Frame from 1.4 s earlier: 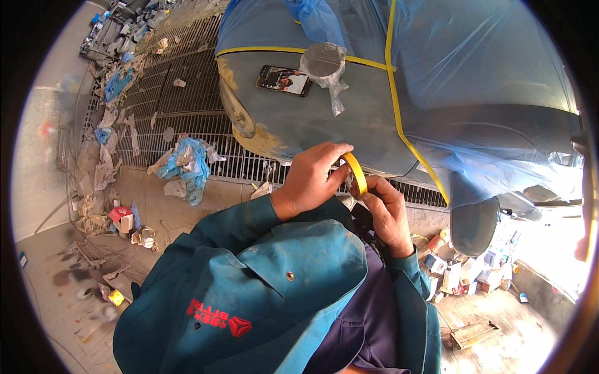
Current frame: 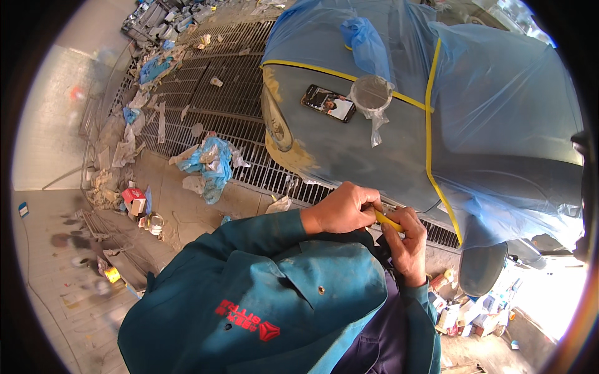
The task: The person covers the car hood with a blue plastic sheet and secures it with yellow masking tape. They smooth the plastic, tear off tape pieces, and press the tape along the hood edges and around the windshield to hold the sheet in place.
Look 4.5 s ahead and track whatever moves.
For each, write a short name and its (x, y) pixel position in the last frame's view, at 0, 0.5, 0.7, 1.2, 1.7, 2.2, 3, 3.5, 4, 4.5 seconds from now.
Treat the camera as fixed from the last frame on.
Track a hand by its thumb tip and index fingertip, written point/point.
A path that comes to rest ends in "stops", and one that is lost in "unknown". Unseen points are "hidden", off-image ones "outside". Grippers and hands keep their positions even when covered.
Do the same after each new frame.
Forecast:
yellow masking tape roll: (386, 221) (386, 222) (385, 223) (384, 222) (384, 210) (378, 227) (379, 225) (400, 200) (512, 174) hidden
left hand: (373, 214)/(378, 211) (373, 218)/(378, 216) (372, 218)/(375, 216) (370, 216)/(375, 216) (366, 198)/(378, 194) (370, 214)/(375, 208) (365, 211)/(367, 202) (392, 177)/(391, 179) (486, 128)/(483, 131) (553, 69)/(549, 69)
right hand: (385, 227)/(387, 219) (384, 229)/(386, 221) (383, 229)/(385, 220) (381, 228)/(383, 220) (393, 215)/(387, 212) (394, 216)/(385, 215) (400, 209)/(393, 214) (407, 203)/(419, 186) (512, 173)/(514, 178) unknown

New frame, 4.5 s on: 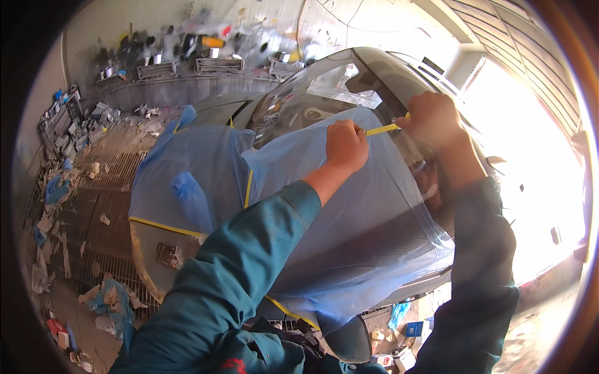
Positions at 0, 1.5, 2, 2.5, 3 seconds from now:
yellow masking tape roll: (412, 122) (463, 184) (444, 269) (460, 275) (472, 252)
left hand: (362, 131)/(358, 134) (394, 141)/(400, 131) (422, 253)/(416, 250) (429, 234)/(429, 239) (435, 230)/(436, 232)
right hand: (401, 121)/(416, 119) (470, 164)/(474, 174) (435, 263)/(446, 261) (459, 261)/(464, 270) (468, 241)/(473, 249)

